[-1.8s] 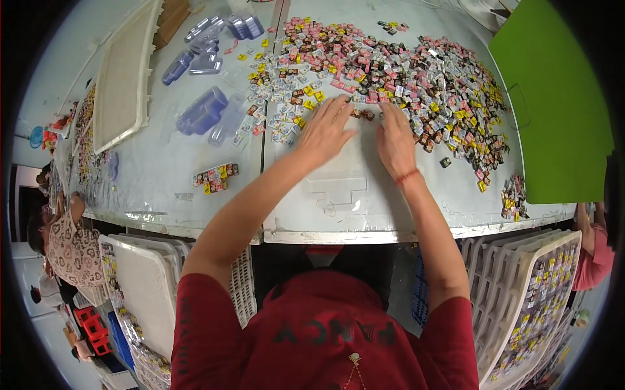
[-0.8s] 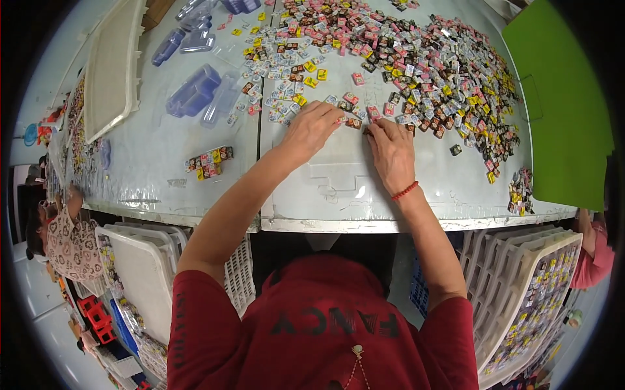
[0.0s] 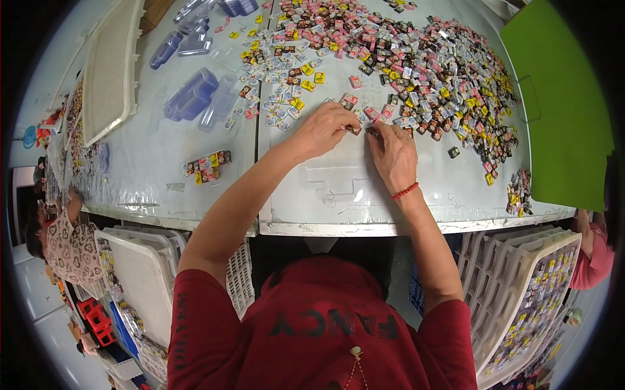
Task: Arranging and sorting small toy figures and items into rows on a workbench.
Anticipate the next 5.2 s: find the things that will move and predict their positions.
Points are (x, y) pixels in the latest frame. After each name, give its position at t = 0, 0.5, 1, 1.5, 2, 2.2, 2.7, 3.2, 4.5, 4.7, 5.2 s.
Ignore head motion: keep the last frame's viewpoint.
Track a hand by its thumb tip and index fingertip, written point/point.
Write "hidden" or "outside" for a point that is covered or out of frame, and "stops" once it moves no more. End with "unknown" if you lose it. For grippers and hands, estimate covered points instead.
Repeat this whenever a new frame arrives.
brown toy carton: hidden (353, 125) (351, 133) (360, 139) stops
brown toy carton: (372, 131) (361, 131) (364, 141) stops
yellow toy carton: hidden hidden hidden hidden hidden hidden hidden hidden (396, 116) (396, 155) (392, 153)
left hand: (344, 133)/(355, 124) (333, 139)/(342, 122) (348, 143)/(357, 126) (354, 119)/(361, 105) (370, 122)/(375, 108) (375, 119)/(378, 108) (330, 144)/(334, 130) (332, 103)/(331, 95) (384, 72)/(389, 67) (393, 78)/(389, 74) (355, 85)/(354, 75)
right hand: (373, 136)/(377, 126) (364, 134)/(366, 127) (364, 148)/(367, 136) (385, 125)/(389, 118) (386, 124)/(387, 114) (386, 123)/(387, 113) (382, 149)/(386, 138) (389, 125)/(392, 116) (401, 121)/(401, 110) (395, 161)/(399, 148) (393, 159)/(396, 145)

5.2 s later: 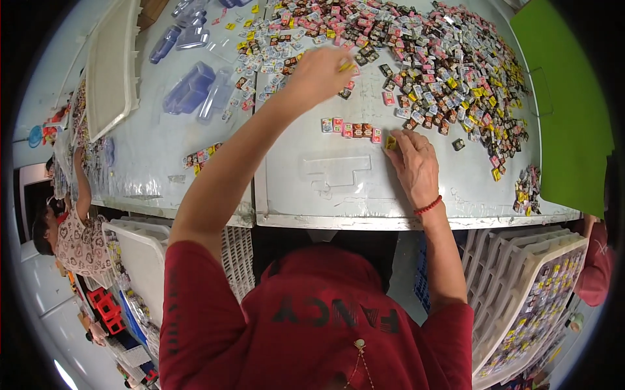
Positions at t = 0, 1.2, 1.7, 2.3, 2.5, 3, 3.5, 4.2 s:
clear plastic blister tray: (338, 171) (338, 171) (338, 171) (338, 171) (338, 171) (340, 180) stops
brown toy carton: (357, 130) (357, 130) (356, 131) (335, 175) (337, 174) (337, 172) (342, 173) (345, 175)
brown toy carton: (367, 130) (367, 130) (365, 131) (343, 179) (346, 177) (346, 175) (351, 176) (354, 177)
pink toy carton: (348, 130) (348, 130) (346, 131) (327, 173) (329, 171) (327, 170) (332, 171) (335, 173)
pink toy carton: (338, 125) (338, 125) (339, 130) (322, 169) stops
pink toy carton: (376, 136) (372, 132) (367, 149) (360, 171) (358, 178) (357, 176) (362, 176) (364, 177)
white and blue toy carton: (327, 125) (323, 127) (330, 130) hidden hidden hidden hidden (319, 163)
yellow toy carton: (391, 142) (382, 135) hidden hidden hidden hidden (369, 178) (372, 179)
yellow toy carton: (345, 67) hidden hidden (298, 134) stops
left hand: (350, 72)/(349, 62) (327, 140)/(333, 114) (336, 139)/(343, 118) (322, 174)/(328, 159) (323, 175)/(327, 160) (313, 176)/(326, 161) (317, 175)/(324, 160) (318, 172)/(313, 168)
right hand: (391, 148)/(395, 134) (379, 145)/(383, 120) (373, 140)/(372, 118) (356, 183)/(356, 166) (356, 182)/(360, 165) (366, 186)/(366, 175) (374, 188)/(372, 179) (374, 188)/(376, 182)

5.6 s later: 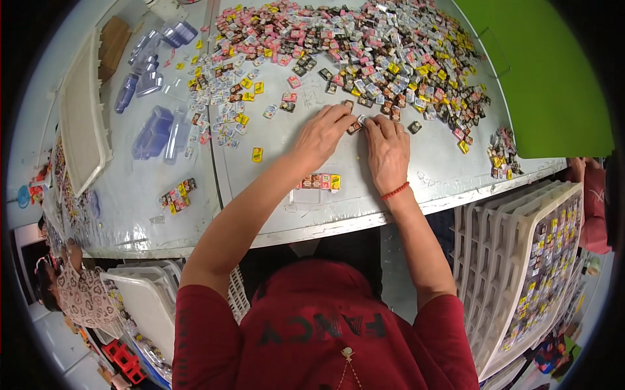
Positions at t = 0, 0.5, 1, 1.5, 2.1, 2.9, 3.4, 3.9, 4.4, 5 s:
brown toy carton: (353, 128) (349, 139) (349, 139) (349, 139) (349, 139) (349, 139) (349, 139) (345, 143) (347, 140) (350, 146)
white and blue toy carton: (362, 120) (366, 136) (372, 145) (356, 147) (365, 142) (364, 143) (361, 141) stops
white and blue toy carton: hidden (343, 131) (344, 142) (333, 142) (330, 137) (330, 137) (330, 137) (338, 137) (338, 136) hidden
left hand: (342, 128)/(353, 116) (338, 139)/(350, 122) (342, 150)/(351, 135) (333, 148)/(338, 137) (246, 122)/(246, 114) (253, 119)/(254, 105) (317, 144)/(316, 128) (334, 147)/(344, 131) (339, 145)/(348, 129) (349, 152)/(354, 135)
right hand: (370, 132)/(370, 120) (371, 144)/(368, 127) (381, 154)/(385, 144) (363, 156)/(366, 142) (368, 151)/(368, 140) (366, 152)/(369, 134) (363, 146)/(365, 132) (360, 140)/(359, 126) (364, 141)/(367, 131) (362, 142)/(365, 130)

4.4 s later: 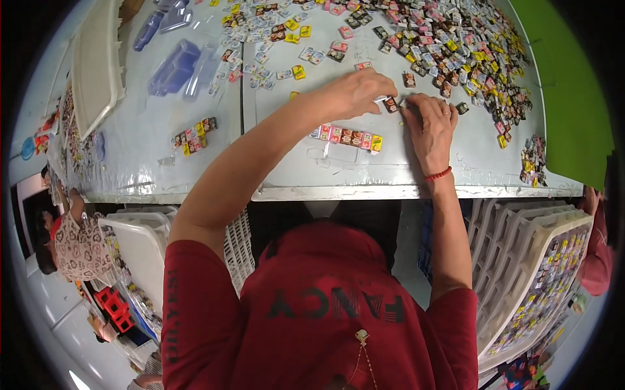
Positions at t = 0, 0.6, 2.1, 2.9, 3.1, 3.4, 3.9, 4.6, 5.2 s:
clear plastic blister tray: (344, 146) (344, 146) (344, 146) (344, 149) (349, 157) (380, 153) hidden hidden (378, 159)
brown toy carton: (391, 104) (392, 111) hidden (342, 153) hidden hidden hidden hidden hidden
white and blue toy carton: (403, 103) (403, 106) (356, 149) (354, 150) hidden hidden hidden hidden hidden
left hand: (379, 108)/(391, 93) (388, 117)/(397, 102) (340, 189)/(346, 155) (342, 191)/(341, 142) (352, 179)/(355, 129) (365, 169)/(376, 127) (351, 153)/(365, 118) (354, 153)/(366, 116) (378, 174)/(381, 130)
right hand: (405, 110)/(410, 100) (403, 110)/(408, 99) (359, 170)/(358, 155) (363, 169)/(364, 153) (379, 157)/(385, 139) (385, 150)/(387, 140) (362, 132)/(369, 131) (364, 150)/(368, 140) (387, 156)/(388, 147)

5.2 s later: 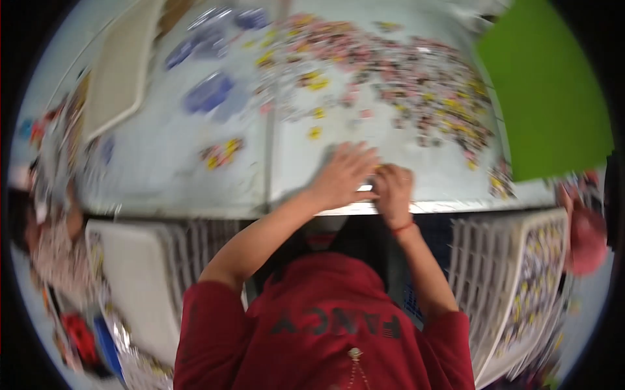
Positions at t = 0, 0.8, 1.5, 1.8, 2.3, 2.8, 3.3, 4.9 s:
clear plastic blister tray: (369, 182) (343, 170) (331, 172) (330, 172) (332, 172) (346, 171) (344, 171) (353, 168)
left hand: (369, 197)/(371, 160) (312, 172)/(313, 156) (326, 180)/(325, 159) (325, 179)/(324, 159) (325, 179)/(324, 160) (310, 159)/(308, 147) (307, 172)/(310, 160) (315, 154)/(310, 144)
right hand: (375, 183)/(376, 175) (352, 151)/(350, 145) (337, 164)/(338, 155) (336, 165)/(336, 155) (337, 160)/(340, 155) (383, 160)/(384, 153) (375, 172)/(379, 162) (380, 170)/(383, 159)

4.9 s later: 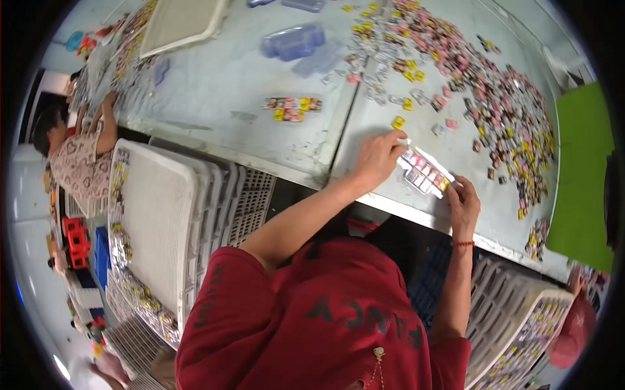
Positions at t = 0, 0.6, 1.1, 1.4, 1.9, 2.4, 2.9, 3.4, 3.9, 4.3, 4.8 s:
clear plastic blister tray: (424, 173) (284, 112) stops
clear plastic blister tray: (320, 59) (320, 59) (320, 59) (320, 59) (316, 55) (301, 51) (323, 54) (405, 171) stops
brown toy carton: (427, 169) (285, 107) (279, 104) stops
brown toy carton: (433, 175) (293, 106) (287, 104) stops
pink toy carton: (420, 163) (281, 109) (277, 109) hidden hidden hidden hidden hidden hidden hidden hidden
pink toy carton: (414, 158) (272, 110) (269, 109) hidden hidden hidden hidden hidden hidden hidden hidden
pink toy carton: (438, 179) (301, 106) (296, 104) stops
yellow toy carton: (444, 183) (310, 105) stops
yellow toy carton: (398, 122) (398, 122) (398, 122) (398, 122) (398, 122) (398, 122) (398, 122) (395, 115) (392, 110) (395, 100) (402, 125)
yellow toy carton: (407, 103) (407, 103) (407, 103) (407, 103) (407, 103) (407, 103) (407, 103) (407, 103) (407, 103) (407, 95) (413, 122)
black toy carton: hidden hidden hidden hidden hidden (428, 102) (428, 102) (428, 102) (428, 101) (422, 106) (414, 114)
left hand: (392, 143)/(389, 131) (254, 112)/(252, 107) (246, 100)/(244, 95) (313, 73)/(306, 64) (326, 70)/(313, 60) (306, 62)/(302, 60) (337, 54)/(336, 51) (394, 154)/(398, 137) (384, 121)/(387, 107) (396, 111)/(401, 92) (402, 138)/(407, 117)
right hand: (445, 183)/(451, 173) (322, 102)/(325, 94) (334, 105)/(338, 98) (360, 148)/(361, 139) (383, 165)/(384, 157) (381, 168)/(382, 160) (399, 164)/(398, 158) (455, 135)/(460, 126) (426, 108)/(431, 97) (419, 113)/(428, 108) (427, 130)/(428, 123)

